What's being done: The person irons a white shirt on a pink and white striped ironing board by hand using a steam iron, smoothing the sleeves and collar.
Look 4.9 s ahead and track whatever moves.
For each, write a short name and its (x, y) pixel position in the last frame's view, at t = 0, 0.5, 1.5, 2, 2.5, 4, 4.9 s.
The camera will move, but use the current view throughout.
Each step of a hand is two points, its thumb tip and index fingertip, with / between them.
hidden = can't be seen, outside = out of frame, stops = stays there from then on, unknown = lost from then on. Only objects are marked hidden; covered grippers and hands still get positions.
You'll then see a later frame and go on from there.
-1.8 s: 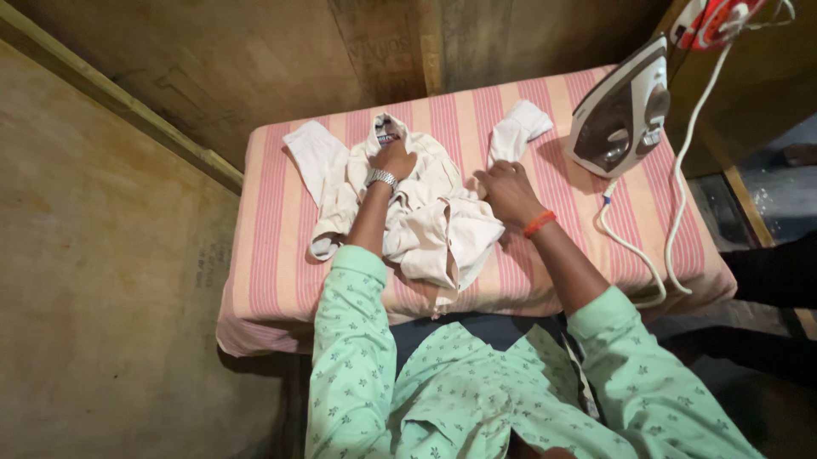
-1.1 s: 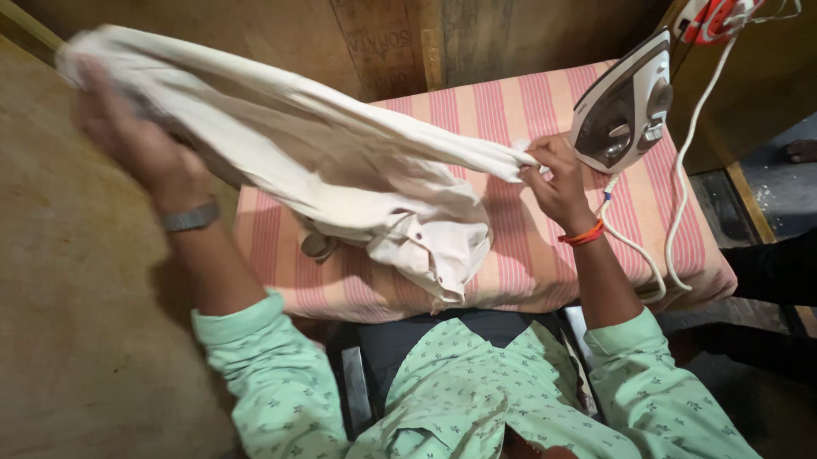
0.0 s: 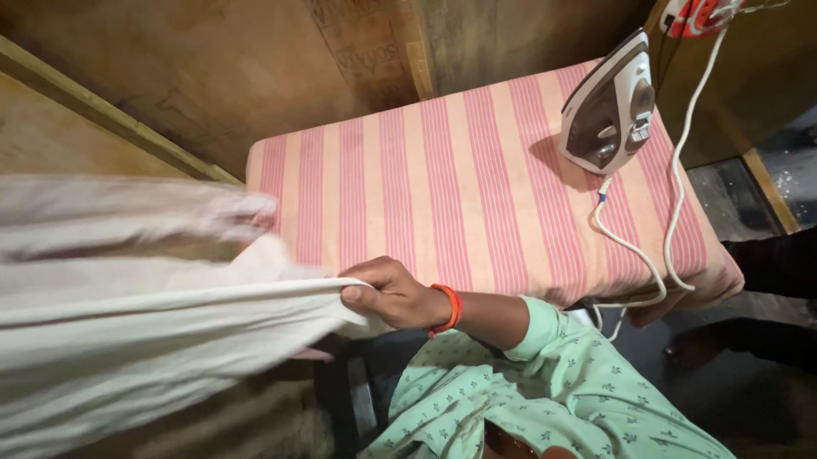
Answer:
white button-up shirt: (140, 306) (276, 212) (326, 187) (319, 202) (326, 201) (318, 200) (318, 200)
steam iron: (610, 110) (610, 110) (610, 110) (610, 110) (610, 110) (610, 110) (611, 66)
left hand: (31, 59)/(36, 55) (108, 89)/(82, 79) (348, 240)/(339, 192) (299, 219)/(307, 210) (322, 166)/(328, 163) (473, 220)/(493, 190) (476, 216)/(487, 189)
right hand: (348, 295)/(333, 296) (516, 178)/(512, 183) (536, 193)/(530, 187) (545, 219)/(553, 217) (525, 170)/(520, 157) (580, 212)/(584, 203) (622, 91)/(634, 76)

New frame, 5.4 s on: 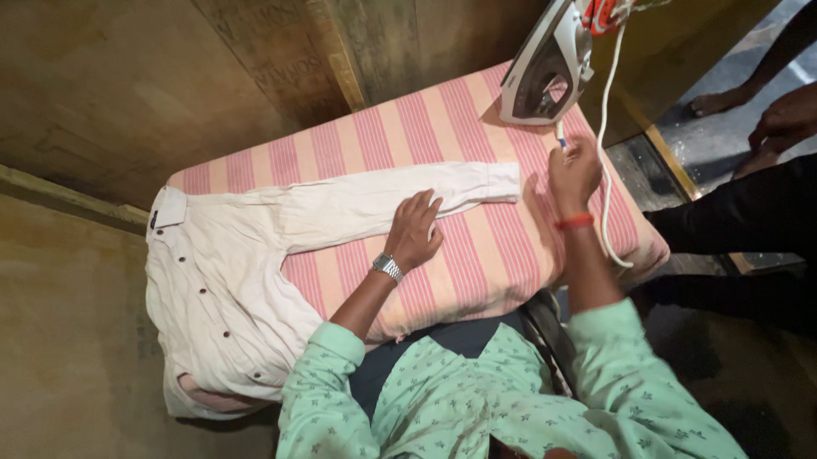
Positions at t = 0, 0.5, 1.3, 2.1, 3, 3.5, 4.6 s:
white button-up shirt: (262, 240) (271, 235) (269, 240) (274, 237) (278, 228) (276, 228) (282, 225)
left hand: (435, 226)/(437, 197) (432, 217)/(429, 214) (426, 213)/(423, 220) (466, 167)/(469, 161) (496, 165)/(495, 164) (496, 165)/(500, 165) (478, 159)/(467, 161)
right hand: (558, 147)/(571, 137) (518, 191)/(517, 199) (519, 196)/(515, 204) (492, 214)/(489, 208) (496, 220)/(488, 207) (497, 220)/(492, 210) (475, 199)/(486, 168)

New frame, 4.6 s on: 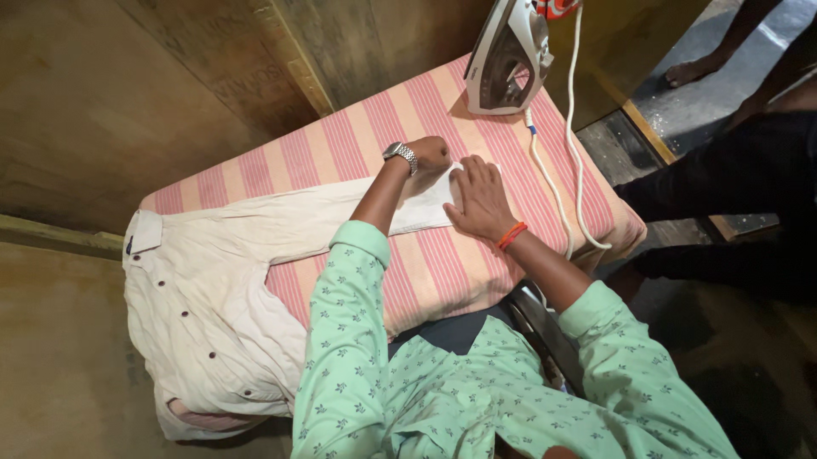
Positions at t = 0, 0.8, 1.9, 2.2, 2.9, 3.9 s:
left hand: (448, 163)/(437, 165) (473, 172)/(471, 175) (468, 171)/(472, 165) (465, 164)/(470, 160) (467, 167)/(471, 161) (421, 175)/(412, 174)
right hand: (446, 207)/(454, 174) (467, 215)/(472, 217) (468, 225)/(471, 223) (469, 230)/(473, 229) (460, 206)/(456, 204) (455, 201)/(459, 184)

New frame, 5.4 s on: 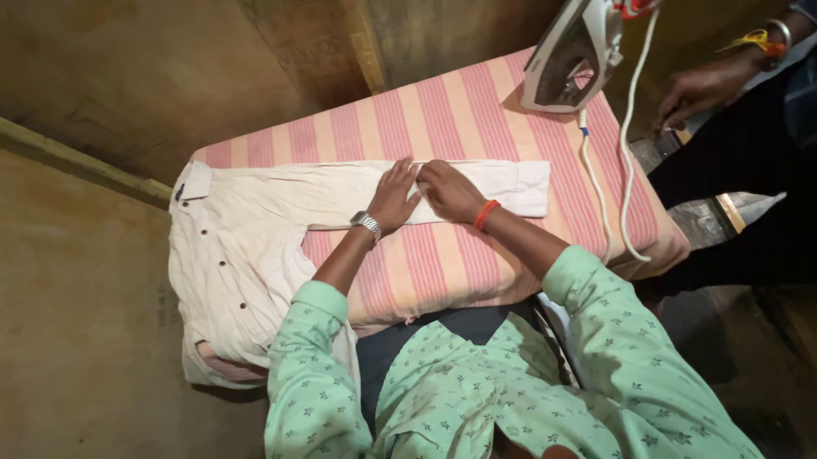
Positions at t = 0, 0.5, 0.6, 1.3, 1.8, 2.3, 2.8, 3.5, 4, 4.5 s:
white button-up shirt: (283, 219) (283, 219) (283, 219) (283, 219) (243, 230) (250, 232) stops
left hand: (418, 193)/(417, 162) (339, 190)/(310, 166) (332, 185)/(303, 162) (319, 181)/(274, 166) (308, 186)/(287, 169) (299, 185)/(280, 169) (301, 175)/(271, 164) stops
right hand: (425, 193)/(417, 180) (422, 215)/(417, 172) (420, 214)/(418, 171) (461, 217)/(470, 172) (312, 196)/(305, 194) (303, 169)/(302, 158) (378, 213)/(377, 170) (542, 151)/(544, 144) unknown

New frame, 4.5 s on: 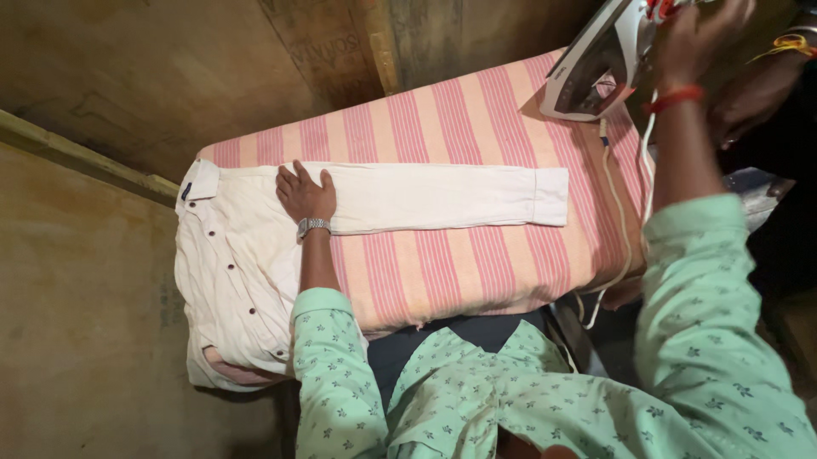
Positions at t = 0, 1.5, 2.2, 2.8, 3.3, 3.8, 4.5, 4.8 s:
white button-up shirt: (274, 224) (274, 224) (274, 224) (274, 224) (274, 224) (253, 242) (244, 240) (233, 244)
steam iron: (595, 64) (461, 189) (442, 197) (467, 202) (450, 205) (359, 208) (348, 216) (323, 215)
left hand: (324, 172)/(293, 161) (319, 188)/(290, 173) (311, 185)/(287, 171) (335, 197)/(313, 179) (315, 210)/(295, 189) (316, 235)/(308, 228) (289, 232)/(290, 231) (272, 211)/(271, 199)
right hand: (691, 25)/outside (459, 176)/(457, 180) (437, 188)/(429, 184) (463, 197)/(452, 194) (453, 198)/(426, 189) (356, 195)/(343, 183) (333, 210)/(322, 205) (312, 206)/(298, 190)

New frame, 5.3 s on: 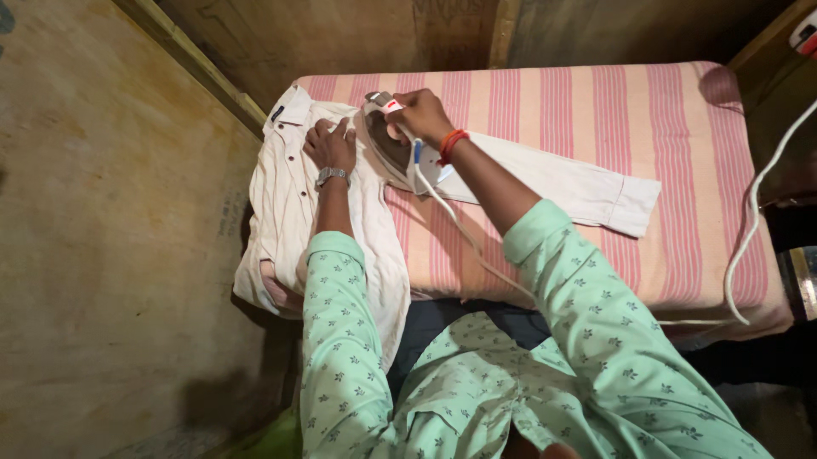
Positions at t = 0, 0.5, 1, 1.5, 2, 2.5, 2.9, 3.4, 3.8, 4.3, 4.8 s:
white button-up shirt: (306, 176) (304, 177) (306, 174) (306, 174) (305, 173) (304, 172) (305, 173) (309, 174) (309, 177) (306, 172) (337, 158)
steam iron: (396, 140) (407, 132) (428, 131) (410, 157) (403, 155) (397, 154) (388, 139) (411, 162) (433, 182) (420, 142) (449, 127)
left hand: (352, 133)/(348, 122) (351, 132)/(345, 120) (350, 131)/(345, 120) (349, 132)/(344, 121) (349, 131)/(345, 120) (347, 129)/(343, 119) (347, 129)/(344, 119) (347, 129)/(344, 119) (344, 132)/(342, 122) (343, 131)/(339, 121) (388, 102)/(375, 80)
right hand: (390, 115)/(390, 121) (401, 105)/(398, 109) (425, 116)/(416, 111) (410, 140)/(399, 125) (396, 134)/(382, 124) (393, 131)/(382, 118) (385, 112)/(373, 106) (407, 143)/(393, 135) (428, 165)/(416, 150) (411, 113)/(411, 108) (444, 100)/(442, 88)

